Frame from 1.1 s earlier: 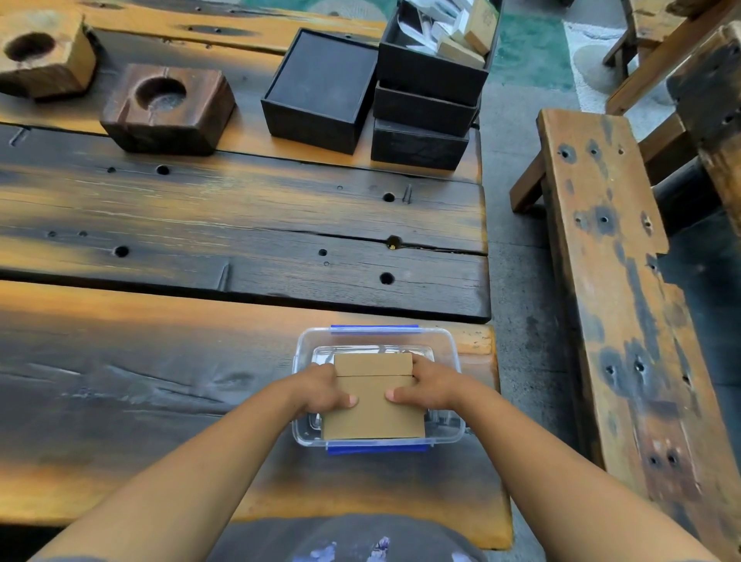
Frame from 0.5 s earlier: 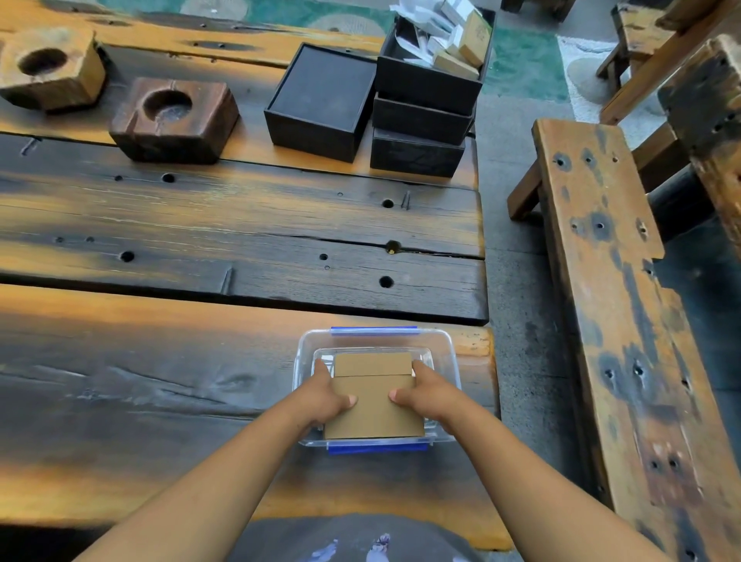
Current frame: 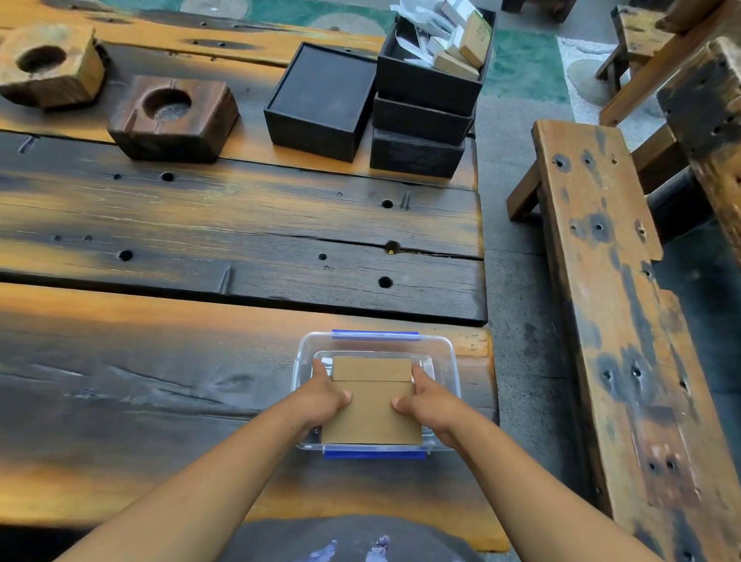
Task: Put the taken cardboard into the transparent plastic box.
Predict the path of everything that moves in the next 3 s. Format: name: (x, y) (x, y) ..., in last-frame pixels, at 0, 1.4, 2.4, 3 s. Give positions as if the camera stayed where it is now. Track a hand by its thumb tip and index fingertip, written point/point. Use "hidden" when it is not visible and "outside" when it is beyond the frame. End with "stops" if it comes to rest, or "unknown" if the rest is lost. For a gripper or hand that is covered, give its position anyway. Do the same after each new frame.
left hand: (352, 390)/(323, 362) (357, 391)/(340, 370) (361, 401)/(342, 390) (361, 402)/(342, 391)
right hand: (392, 401)/(392, 373) (388, 394)/(402, 368) (382, 393)/(400, 389) (381, 391)/(396, 390)

